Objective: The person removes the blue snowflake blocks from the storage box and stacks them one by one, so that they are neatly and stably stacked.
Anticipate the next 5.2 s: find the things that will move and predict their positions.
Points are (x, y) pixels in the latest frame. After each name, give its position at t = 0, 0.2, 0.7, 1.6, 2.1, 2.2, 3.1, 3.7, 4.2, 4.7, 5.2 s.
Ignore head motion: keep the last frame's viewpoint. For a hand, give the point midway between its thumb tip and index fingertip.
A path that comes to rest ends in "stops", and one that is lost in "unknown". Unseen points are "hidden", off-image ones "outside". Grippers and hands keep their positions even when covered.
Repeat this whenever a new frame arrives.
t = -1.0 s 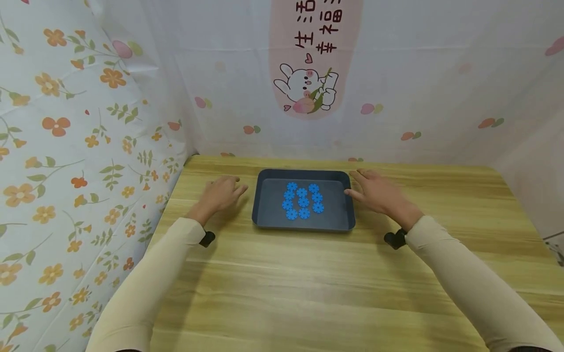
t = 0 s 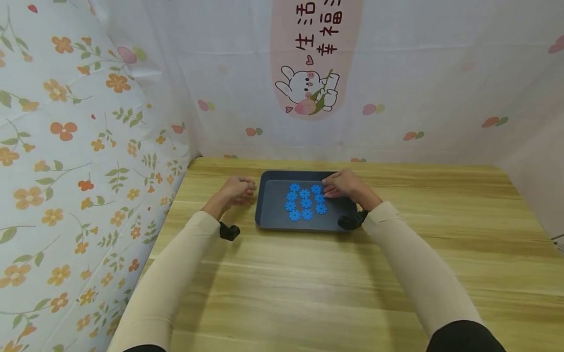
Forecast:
blue snowflake block: (316, 190) (316, 190) (316, 190) (316, 190) (326, 178) (331, 175) (371, 182) (372, 188) stops
right hand: (326, 182) (325, 182) (323, 187) (322, 190) (333, 177) (339, 172) (381, 182) (382, 188) (387, 182) (371, 171) (347, 179)

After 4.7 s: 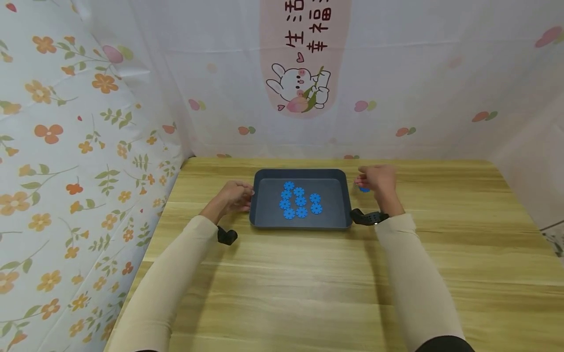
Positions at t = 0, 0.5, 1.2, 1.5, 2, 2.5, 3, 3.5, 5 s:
blue snowflake block: (316, 198) (316, 198) (316, 198) (316, 198) (314, 198) (318, 190) (345, 175) (365, 182) (364, 187)
right hand: (365, 168) (341, 177) (322, 193) (320, 195) (318, 200) (323, 190) (353, 175) (373, 183) (374, 185)

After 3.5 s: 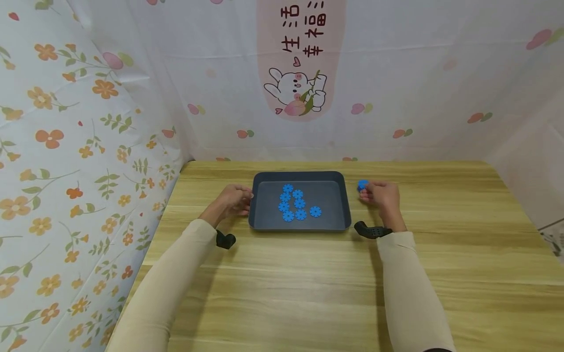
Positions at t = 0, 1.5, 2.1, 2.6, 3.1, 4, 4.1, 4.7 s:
blue snowflake block: (316, 211) (316, 211) (316, 211) (316, 211) (316, 211) (314, 204) (315, 201) (351, 177)
right hand: (371, 184) (372, 186) (352, 187) (332, 198) (321, 207) (322, 204) (322, 200) (357, 176)

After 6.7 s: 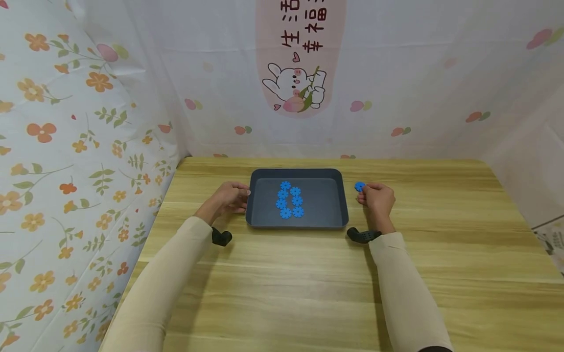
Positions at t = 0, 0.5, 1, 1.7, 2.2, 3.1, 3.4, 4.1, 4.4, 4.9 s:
blue snowflake block: (297, 200) (297, 200) (297, 200) (297, 200) (297, 200) (301, 206) (302, 206) (299, 210) (301, 200) (330, 179)
right hand: (369, 185) (372, 178) (346, 171) (310, 197) (302, 206) (301, 212) (301, 212) (302, 213) (308, 200) (335, 182)

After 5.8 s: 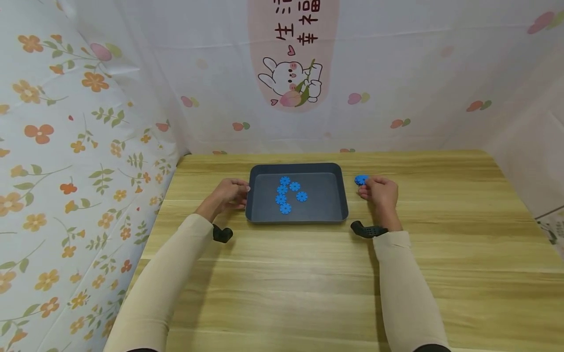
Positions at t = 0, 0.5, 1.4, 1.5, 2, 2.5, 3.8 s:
right hand: (370, 179) (370, 178) (369, 178) (369, 178) (367, 170) (341, 169) (304, 193)

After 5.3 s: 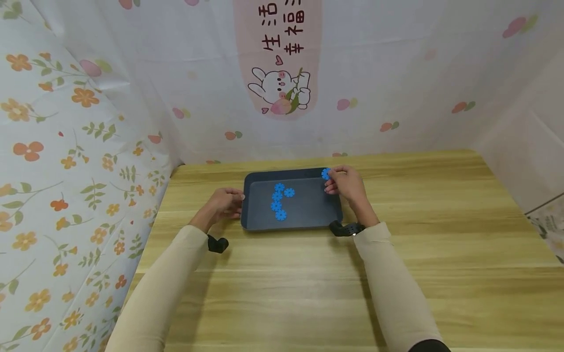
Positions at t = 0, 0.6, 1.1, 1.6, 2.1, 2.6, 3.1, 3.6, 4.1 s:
blue snowflake block: (326, 174) (355, 178) stops
right hand: (333, 171) (362, 177) (363, 180) (363, 180) (363, 181) (363, 169) (341, 161) (316, 169) (300, 182)

